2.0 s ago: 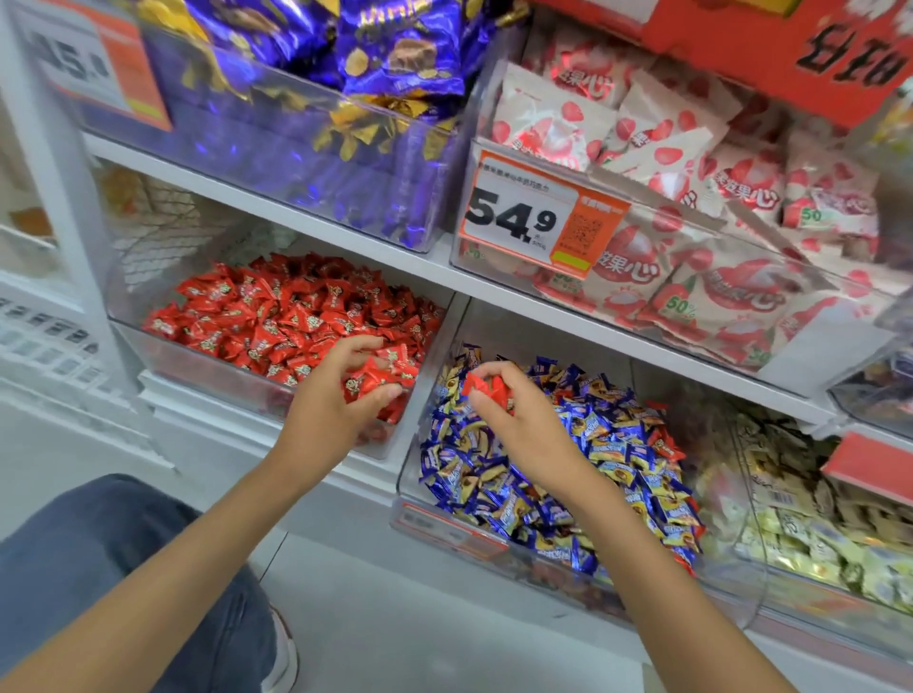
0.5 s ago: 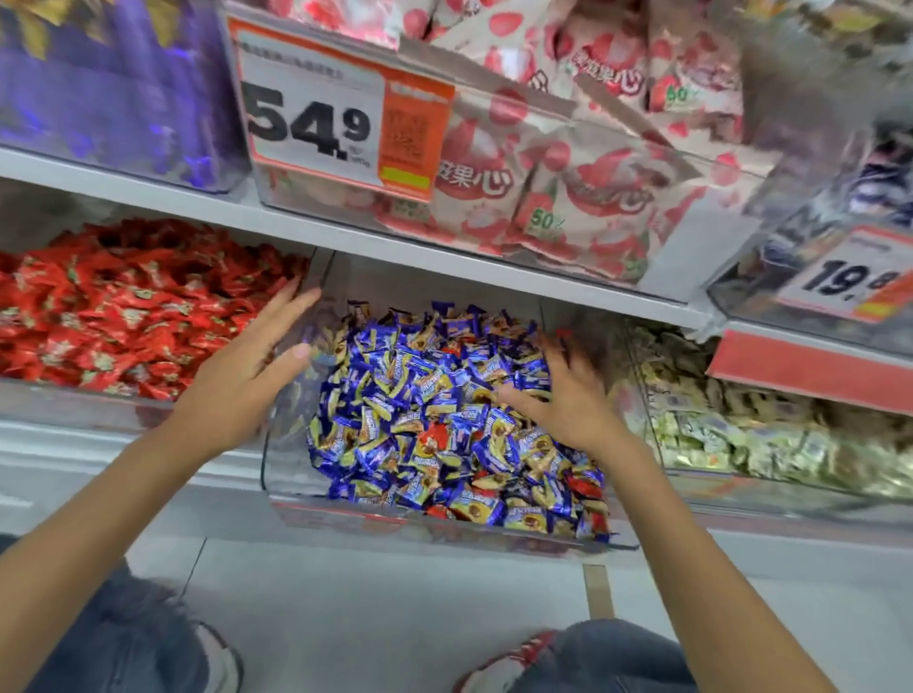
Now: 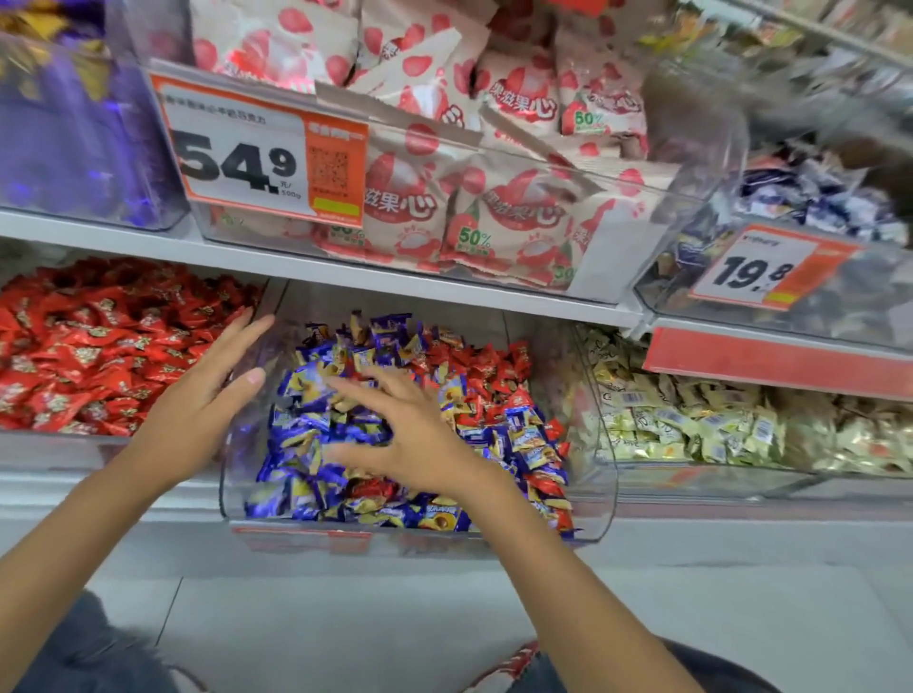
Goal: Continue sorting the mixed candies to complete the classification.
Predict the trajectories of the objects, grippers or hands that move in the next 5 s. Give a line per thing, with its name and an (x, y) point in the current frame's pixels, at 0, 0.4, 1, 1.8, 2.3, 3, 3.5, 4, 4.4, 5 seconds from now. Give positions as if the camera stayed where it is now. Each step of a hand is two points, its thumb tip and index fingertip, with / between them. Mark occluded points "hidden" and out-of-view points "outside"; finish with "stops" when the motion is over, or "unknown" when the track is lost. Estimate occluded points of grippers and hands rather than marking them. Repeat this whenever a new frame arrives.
handful of red wrapped candies: hidden hidden hidden (499, 384) (470, 394) (469, 407) (508, 388) (474, 394) (483, 384) (340, 396)
handful of red wrapped candies: hidden hidden hidden hidden hidden (380, 384) (384, 353) (398, 364) (368, 361) (148, 353)
left hand: (263, 376)/(277, 318) (261, 374)/(278, 315) (304, 379)/(316, 329) (361, 394)/(365, 398) (400, 427)/(394, 401) (398, 406)/(394, 388) (400, 358)/(391, 352) (410, 365)/(406, 361) (385, 367)/(380, 358) (173, 357)/(172, 340)
right hand: (325, 451)/(328, 371) (426, 373)/(462, 341) (466, 403)/(469, 351) (481, 378)/(462, 366) (437, 392)/(449, 400) (437, 417)/(458, 423) (494, 380)/(478, 372) (452, 390)/(467, 414) (469, 378)/(475, 391) (311, 395)/(336, 406)

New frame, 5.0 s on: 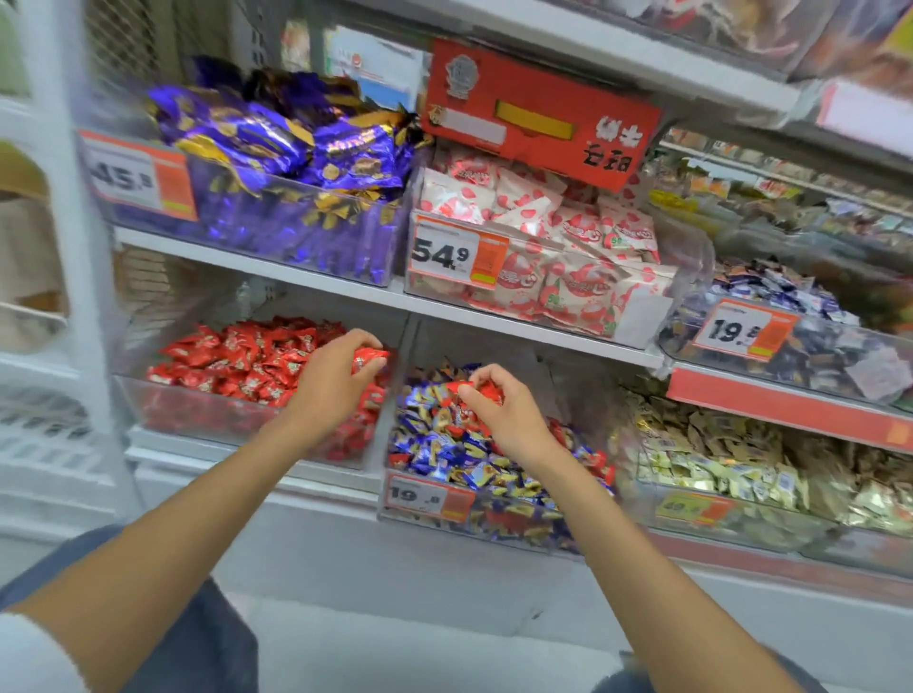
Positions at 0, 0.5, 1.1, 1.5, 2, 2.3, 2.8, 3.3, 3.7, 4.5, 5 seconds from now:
handful of red wrapped candies: hidden hidden hidden (469, 394) (477, 403) (458, 379) (454, 393) (473, 392) (480, 409) (461, 392) (457, 415)
handful of red wrapped candies: hidden hidden hidden (539, 411) (515, 413) (520, 395) (517, 401) (532, 418) (546, 430) (537, 437) (529, 452)
left hand: (382, 362)/(380, 353) (288, 351)/(268, 335) (474, 456)/(469, 441) (487, 398)/(490, 395) (496, 411)/(488, 415) (467, 375)/(471, 374) (474, 399)/(461, 381) (484, 394)/(474, 390) (481, 400)/(488, 400) (478, 391)/(483, 391) (477, 426)/(469, 425)
right hand: (462, 388)/(473, 399) (342, 363)/(351, 334) (502, 464)/(501, 447) (539, 413)/(521, 405) (502, 419)/(507, 424) (515, 395)/(501, 390) (506, 406)/(496, 396) (532, 410)/(509, 402) (532, 413)/(530, 431) (515, 442)/(524, 455) (509, 458)/(505, 459)

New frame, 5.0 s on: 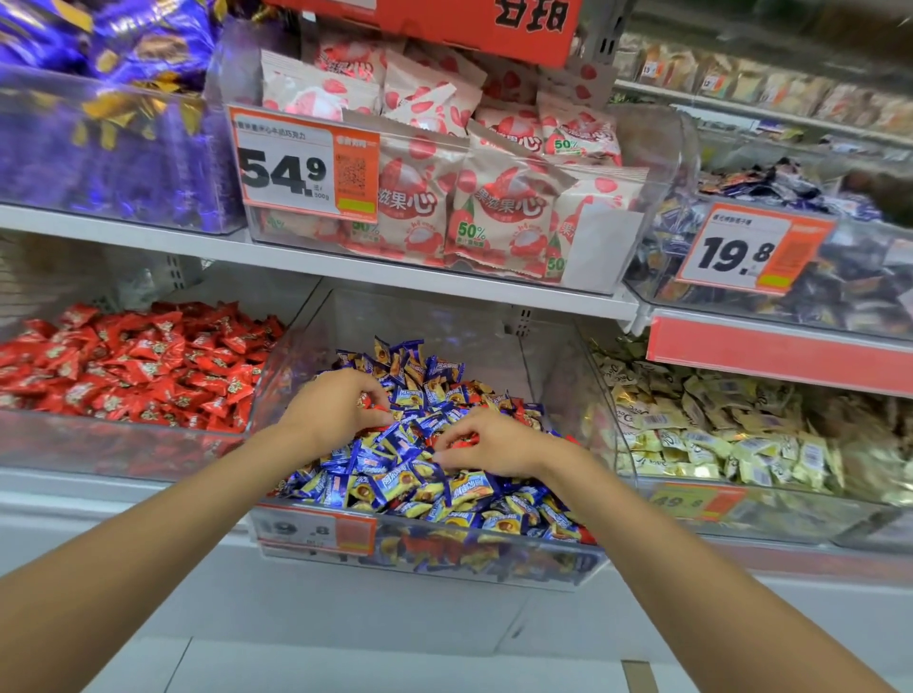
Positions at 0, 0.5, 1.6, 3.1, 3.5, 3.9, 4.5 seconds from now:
handful of red wrapped candies: (367, 402) (370, 379) hidden hidden hidden hidden hidden
handful of red wrapped candies: (464, 442) (483, 381) hidden hidden hidden hidden hidden
handful of red wrapped candies: hidden hidden hidden (509, 397) (473, 407) (492, 382) (481, 410)
handful of red wrapped candies: hidden hidden hidden hidden (424, 412) (429, 382) (428, 400)
left hand: (394, 414)/(384, 414) (404, 382)/(392, 368) (342, 367)/(340, 338) (454, 417)/(460, 416) (433, 404)/(428, 407) (430, 369)/(436, 376) (444, 398)/(457, 406)
right hand: (434, 454)/(434, 454) (468, 379)/(467, 387) (430, 392)/(421, 383) (502, 403)/(497, 390) (457, 416)/(448, 416) (475, 380)/(475, 385) (454, 414)/(466, 416)

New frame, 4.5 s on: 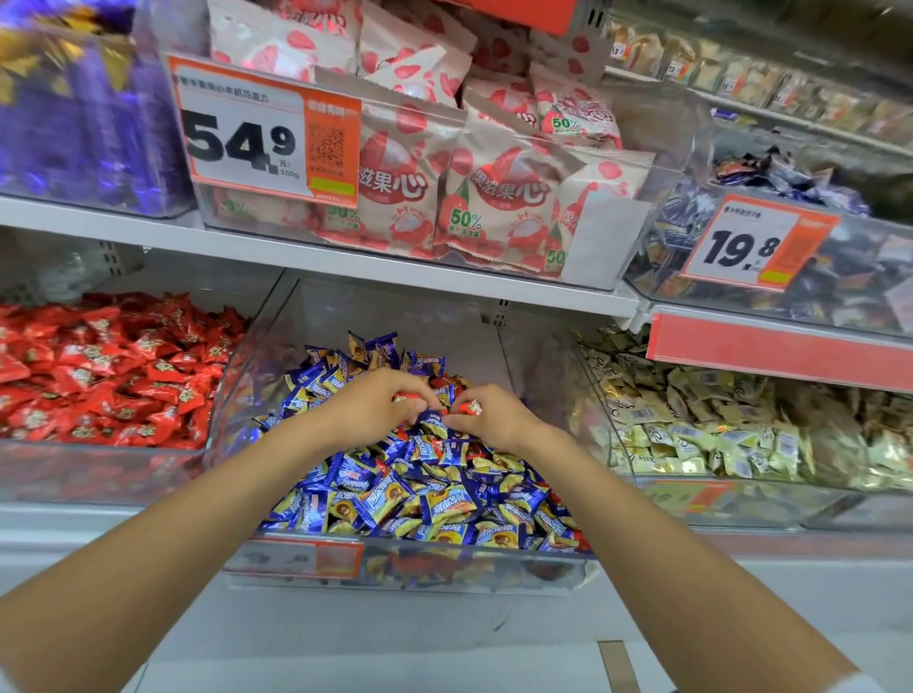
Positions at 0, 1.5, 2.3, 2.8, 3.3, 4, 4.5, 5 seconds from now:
handful of red wrapped candies: (465, 409) (511, 389) (531, 374) (482, 406) (502, 393) (498, 403) (446, 387) (413, 400)
handful of red wrapped candies: (411, 402) (429, 432) (453, 414) (409, 379) (389, 385) (377, 441) (341, 351) (345, 385)
left hand: (428, 399)/(443, 408) (443, 456)/(444, 436) (481, 434)/(482, 426) (429, 381)/(424, 386) (397, 388)/(420, 381) (392, 464)/(393, 453) (374, 359)/(373, 359) (367, 400)/(379, 405)
right hand: (437, 414)/(449, 415) (475, 394)/(472, 397) (512, 373)/(506, 378) (457, 425)/(463, 412) (480, 409)/(470, 394) (458, 416)/(471, 424) (408, 397)/(413, 405) (384, 416)/(383, 420)

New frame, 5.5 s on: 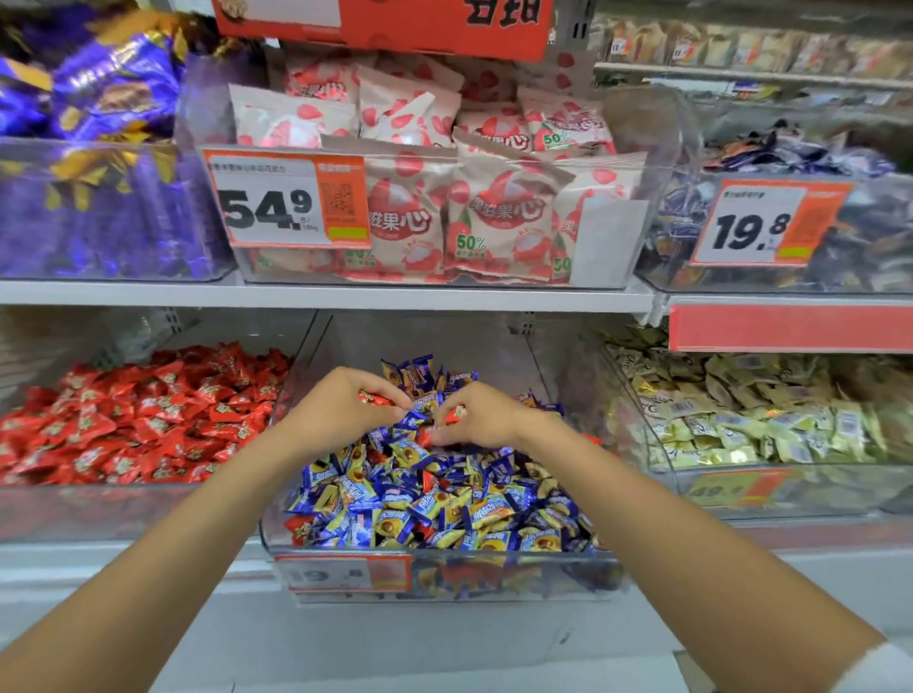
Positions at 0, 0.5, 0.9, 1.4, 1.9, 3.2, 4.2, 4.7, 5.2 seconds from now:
handful of red wrapped candies: (451, 416) (519, 415) (509, 384) (245, 377) hidden hidden hidden hidden hidden
handful of red wrapped candies: (377, 399) (418, 453) (394, 384) (79, 364) hidden hidden hidden hidden hidden
handful of red wrapped candies: hidden hidden hidden hidden hidden (425, 410) (422, 449) (431, 473) (442, 437)
handful of red wrapped candies: hidden hidden hidden hidden hidden (507, 431) (513, 432) (497, 431) (516, 479)
left hand: (409, 407)/(416, 409) (438, 483)/(423, 476) (425, 396)/(427, 367) (125, 367)/(96, 365) (206, 400)/(209, 352) (446, 429)/(428, 431) (425, 456)/(424, 463) (442, 476)/(431, 465) (452, 431)/(460, 423)
right hand: (426, 437)/(433, 435) (497, 427)/(507, 430) (487, 395)/(494, 394) (221, 401)/(223, 389) (321, 405)/(313, 378) (487, 448)/(495, 435) (487, 445)/(504, 455) (482, 442)/(490, 442) (492, 504)/(491, 502)

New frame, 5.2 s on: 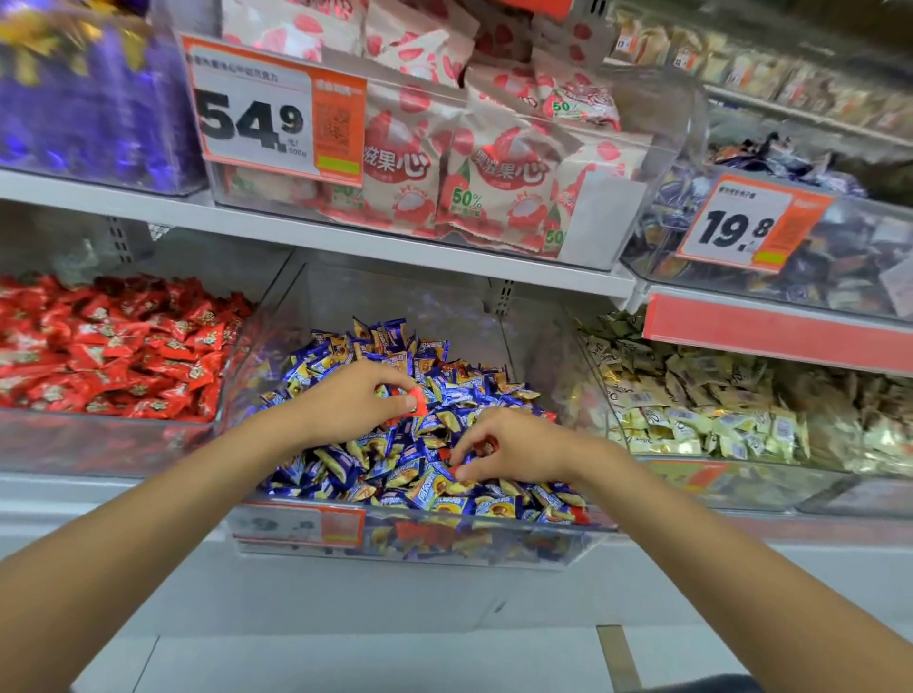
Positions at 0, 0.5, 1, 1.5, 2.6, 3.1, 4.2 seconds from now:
handful of red wrapped candies: (409, 402) (413, 395) (418, 381) (422, 379) (425, 377) (547, 439) (396, 369)
handful of red wrapped candies: (478, 450) (487, 422) (516, 402) (534, 406) (505, 426) (662, 420) (544, 380)
left hand: (420, 396)/(429, 390) (427, 398)/(429, 395) (438, 398)/(445, 398) (444, 390)/(458, 392) (451, 378)/(456, 386) (574, 465)/(574, 454) (422, 373)/(413, 383)
right hand: (452, 472)/(451, 470) (452, 443)/(457, 430) (501, 380)/(513, 401) (531, 386)/(511, 379) (473, 435)/(494, 451) (639, 400)/(626, 410) (521, 358)/(513, 371)

